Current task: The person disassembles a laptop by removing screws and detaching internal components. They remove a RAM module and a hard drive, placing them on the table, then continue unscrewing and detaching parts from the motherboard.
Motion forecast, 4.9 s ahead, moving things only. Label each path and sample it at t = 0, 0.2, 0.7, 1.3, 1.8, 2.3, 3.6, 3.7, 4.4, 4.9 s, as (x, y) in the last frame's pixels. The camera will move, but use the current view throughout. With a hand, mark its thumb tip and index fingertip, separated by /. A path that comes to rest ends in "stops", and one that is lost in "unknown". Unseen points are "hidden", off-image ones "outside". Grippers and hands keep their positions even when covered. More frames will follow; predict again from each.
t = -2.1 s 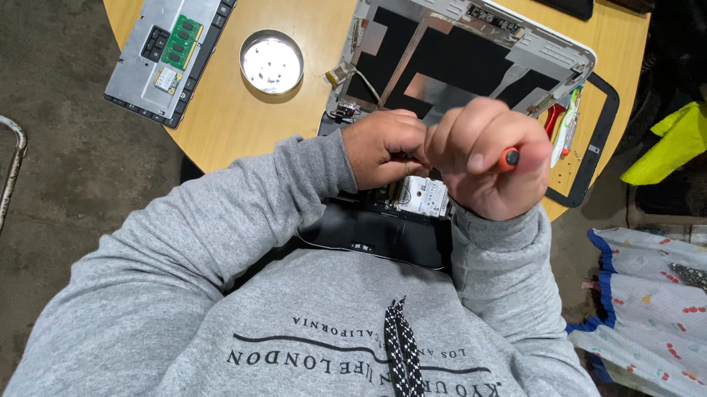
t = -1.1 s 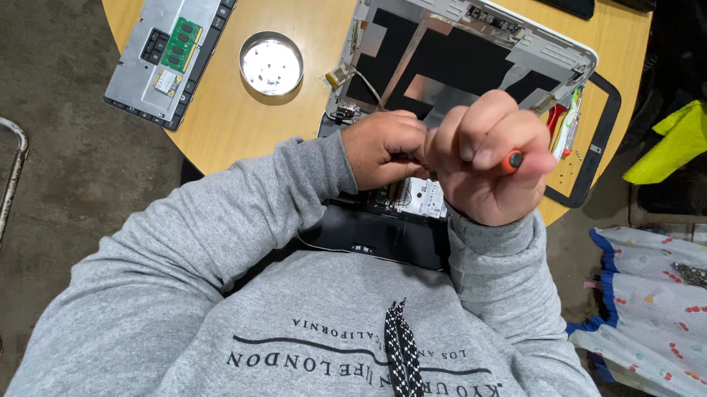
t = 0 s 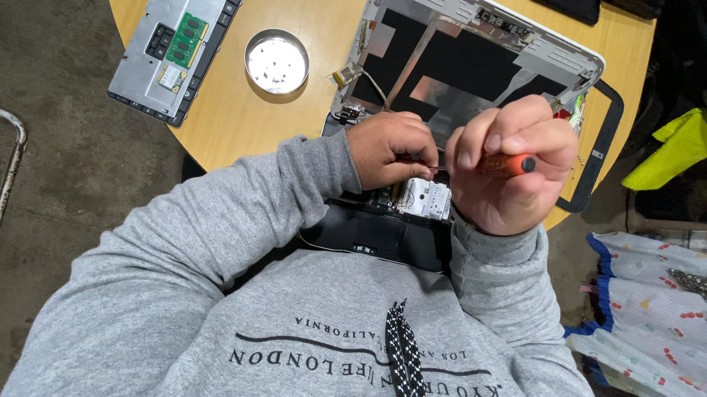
long screwdriver with orange handle: (495, 165) (503, 165) (506, 158) (585, 229) (628, 277) (608, 294) (531, 279) (516, 280) (480, 255) (459, 260)
left hand: (437, 174)/(431, 171) (437, 175)/(431, 170) (435, 173)/(430, 167) (426, 175)/(440, 166) (431, 192)/(432, 187) (318, 96)/(326, 95) (398, 196)/(395, 180) (408, 201)/(411, 181) (392, 193)/(390, 179) (391, 185)/(384, 185)
right hand: (530, 184)/(515, 155) (556, 157)/(519, 140) (549, 159)/(516, 135) (694, 279)/(635, 231) outside/(679, 294) (692, 376)/(638, 327) (528, 295)/(574, 302) (514, 295)/(548, 305) (453, 245)/(451, 231) (437, 237)/(428, 230)

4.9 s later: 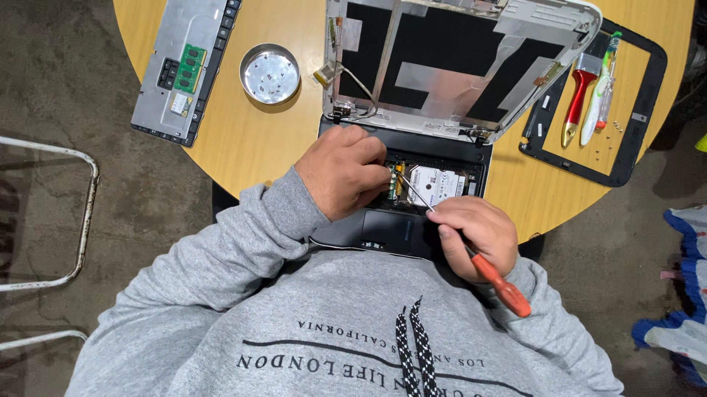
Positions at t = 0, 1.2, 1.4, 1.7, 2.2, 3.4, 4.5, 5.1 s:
long screwdriver with orange handle: (466, 247) (430, 243) (429, 242) (429, 243) (450, 255) (514, 218) (527, 175) (513, 209)
left hand: (389, 177)/(382, 178) (388, 183)/(386, 167) (389, 182)/(387, 167) (388, 183)/(386, 166) (393, 184)/(382, 179) (384, 198)/(391, 161) (383, 194)/(386, 172) (377, 192)/(384, 172)
right hand: (440, 226)/(431, 219) (417, 229)/(407, 221) (415, 227)/(406, 220) (414, 226)/(405, 220) (429, 230)/(420, 225) (466, 202)/(452, 189) (505, 169)/(471, 176) (496, 199)/(494, 184)

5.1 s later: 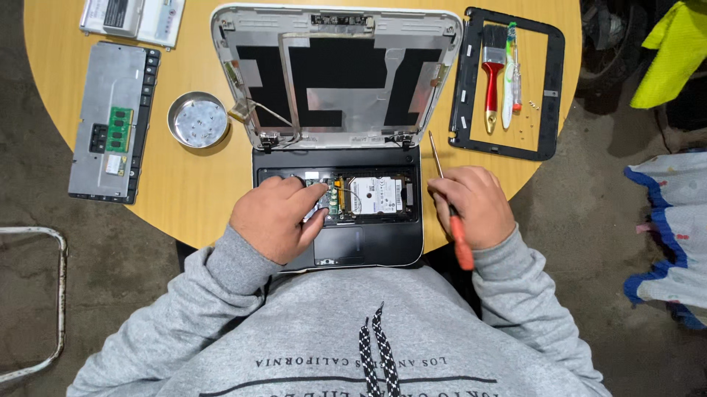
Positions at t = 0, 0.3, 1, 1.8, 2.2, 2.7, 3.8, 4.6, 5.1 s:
long screwdriver with orange handle: (447, 203) (429, 192) stops
small clear screwdriver with red cap: (517, 84) (517, 84) (517, 84) (555, 53) (533, 144) (375, 230) (365, 226) (361, 228) (357, 231)
left hand: (323, 211)/(325, 191) (322, 213)/(322, 196) (294, 210)/(295, 207) (295, 208)/(297, 205) (302, 209)/(304, 203) (323, 201)/(324, 187) (322, 199)/(315, 184) (319, 199)/(309, 190) (319, 199)/(311, 190)
right hand: (439, 195)/(434, 181) (437, 188)/(425, 174) (526, 71)/(528, 60) (564, 58)/(556, 43) (504, 207)/(533, 127) (359, 225)/(355, 217) (351, 223)/(341, 216) (345, 228)/(337, 216) (347, 228)/(339, 218)

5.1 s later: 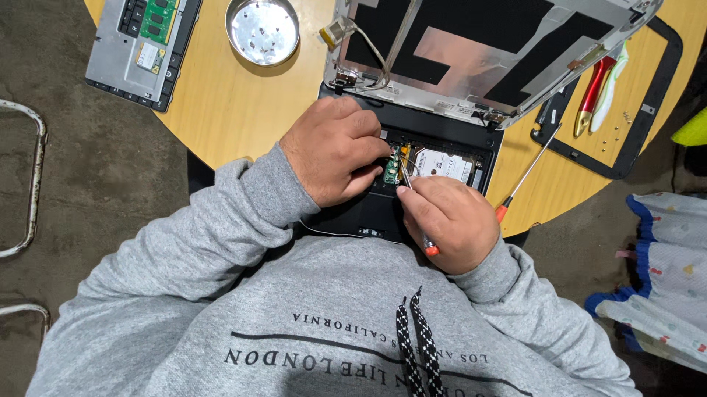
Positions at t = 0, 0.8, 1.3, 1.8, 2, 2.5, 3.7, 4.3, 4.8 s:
small clear screwdriver with red cap: (416, 212) (471, 144) (463, 148) (460, 149) (463, 145) (479, 164) (413, 202) (427, 212) (517, 229)
left hand: (386, 167)/(379, 154) (383, 168)/(380, 157) (383, 166)/(379, 159) (382, 168)/(377, 158) (382, 168)/(379, 158) (393, 161)/(389, 150) (396, 153)/(386, 148) stops
right hand: (407, 206)/(402, 193) (443, 144)/(446, 133) (439, 148)/(442, 140) (439, 146)/(443, 142) (440, 143)/(443, 139) (447, 166)/(451, 157) (411, 202)/(396, 187) (434, 224)/(414, 204) (481, 237)/(495, 216)

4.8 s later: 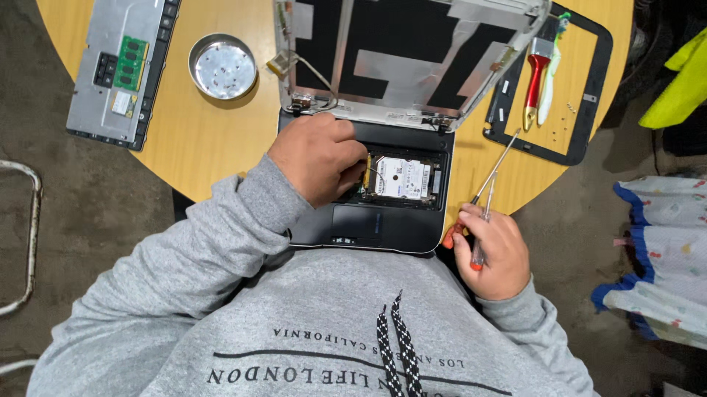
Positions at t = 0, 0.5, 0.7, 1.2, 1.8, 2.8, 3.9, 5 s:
long screwdriver with orange handle: (478, 194) (472, 194) (457, 190) (462, 163) stops
small clear screwdriver with red cap: (484, 224) (478, 236) (474, 219) (499, 227) (390, 213) (390, 213) (380, 212) (382, 213)
left hand: (365, 166)/(348, 162) (364, 165)/(357, 160) (363, 165)/(359, 157) (349, 153)/(355, 140) (350, 151)/(340, 154) (352, 163)/(339, 164) (359, 166)/(339, 163) (359, 163)/(339, 163)
right hand: (453, 236)/(461, 214) (440, 250)/(451, 228) (443, 235)/(447, 213) (450, 245)/(468, 215) (374, 208)/(372, 194) (376, 205)/(374, 195) (375, 211)/(367, 201) (373, 209)/(367, 199)

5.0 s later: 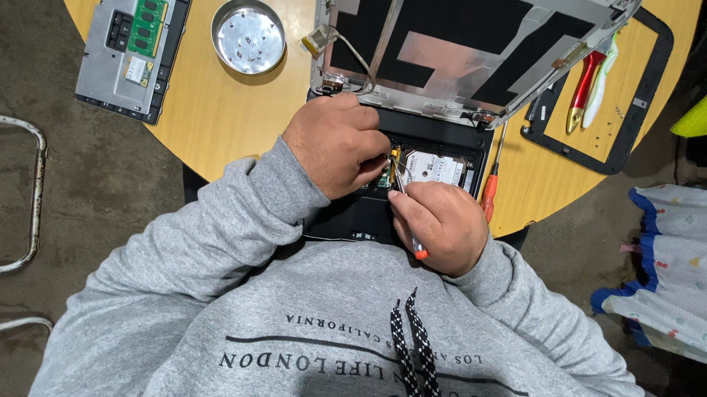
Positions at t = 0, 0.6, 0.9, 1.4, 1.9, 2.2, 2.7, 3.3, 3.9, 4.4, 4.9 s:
small clear screwdriver with red cap: (407, 212) (404, 205) (440, 207) (457, 143) (443, 142) (440, 141) (449, 125) (433, 173) (408, 148) (408, 150) (520, 180)
left hand: (387, 155)/(365, 154) (387, 155)/(367, 155) (387, 155)/(368, 152) (388, 165)/(367, 164) (387, 160)/(369, 163) (386, 159)/(372, 161) (386, 162)/(376, 161) (378, 164)/(367, 161) (359, 140)/(353, 142) (360, 144)/(353, 143) (364, 145)/(359, 143)
right hand: (397, 206)/(392, 195) (399, 206)/(391, 191) (418, 203)/(423, 188) (434, 141)/(430, 130) (418, 146)/(419, 134) (417, 145)/(415, 137) (428, 129)/(425, 124) (411, 165)/(406, 158) (393, 152)/(389, 141) (393, 155)/(387, 140) (469, 184)/(490, 167)

